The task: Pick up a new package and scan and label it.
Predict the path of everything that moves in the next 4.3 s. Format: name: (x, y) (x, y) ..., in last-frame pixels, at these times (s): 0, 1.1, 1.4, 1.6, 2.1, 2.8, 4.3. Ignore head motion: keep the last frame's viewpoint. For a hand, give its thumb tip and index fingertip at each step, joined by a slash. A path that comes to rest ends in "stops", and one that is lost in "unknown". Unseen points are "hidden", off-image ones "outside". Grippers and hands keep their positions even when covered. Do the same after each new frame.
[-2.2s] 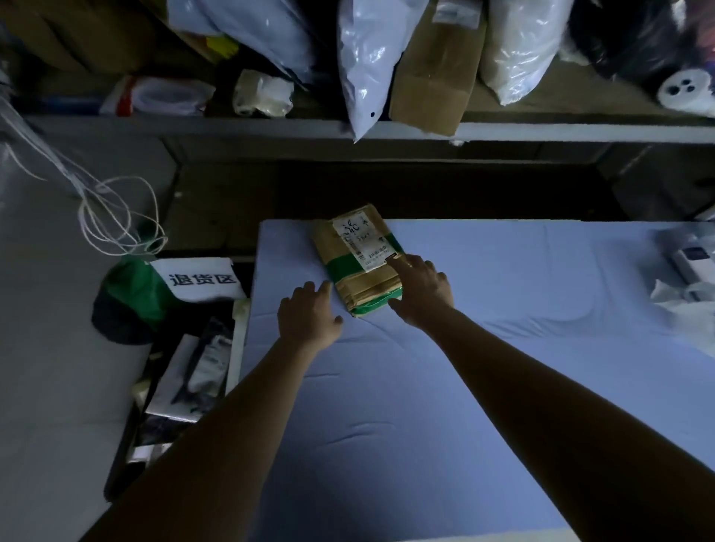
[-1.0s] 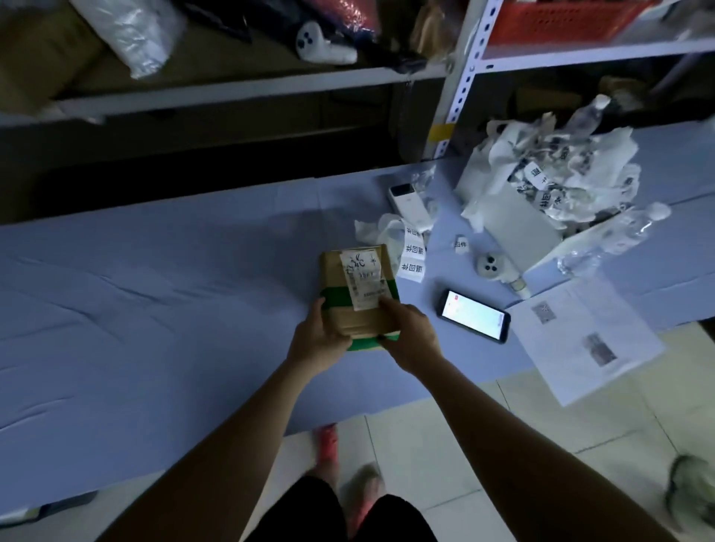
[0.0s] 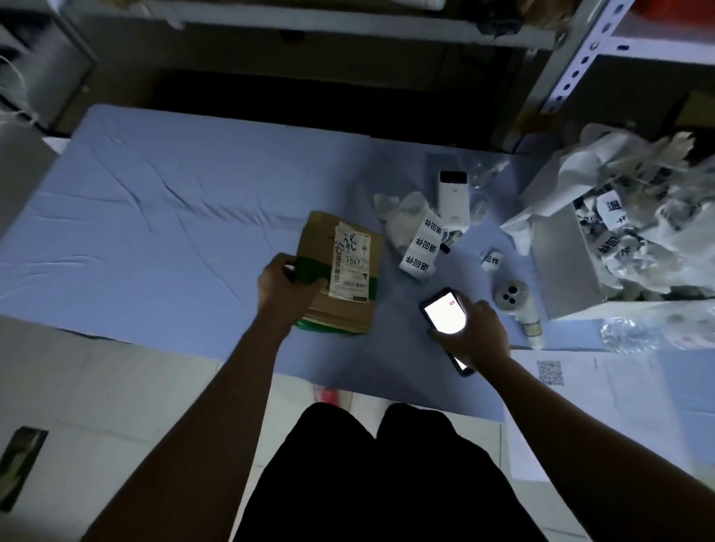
cardboard package with green tape: (337, 273) (308, 267) (335, 271) (342, 270) stops
strip of white printed labels: (417, 235) (417, 235) (417, 235) (417, 235) (404, 229) (382, 229) (417, 246)
small white return sticker: hidden hidden hidden hidden hidden (379, 212) (356, 219)
left hand: (325, 282)/(306, 266) (289, 266)/(276, 249) (313, 272)/(303, 261) (318, 272)/(303, 261) (357, 235)/(350, 217) (368, 228)/(365, 204) (346, 217)/(341, 203)
right hand: (427, 333)/(451, 295) (418, 337)/(443, 290) (428, 342)/(455, 301) (421, 323)/(452, 296) (407, 216)/(413, 202) (383, 241)/(374, 235) (436, 250)/(436, 258)

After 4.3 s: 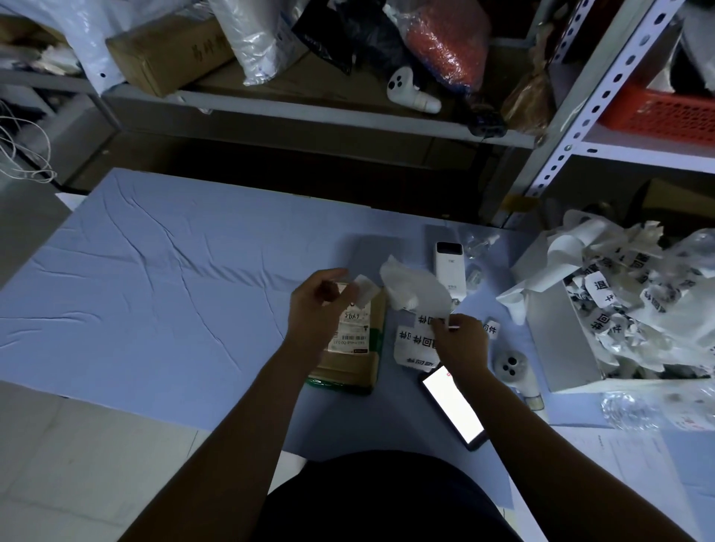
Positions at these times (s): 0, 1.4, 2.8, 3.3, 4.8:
cardboard package with green tape: (350, 339) (336, 332) outside outside (32, 262)
small white return sticker: (363, 291) hidden outside outside (35, 277)
left hand: (354, 288)/(349, 276) (335, 360)/(335, 351) outside outside (15, 279)/(18, 268)
right hand: (437, 320)/(437, 328) (354, 365)/(349, 362) outside outside (28, 281)/(55, 281)

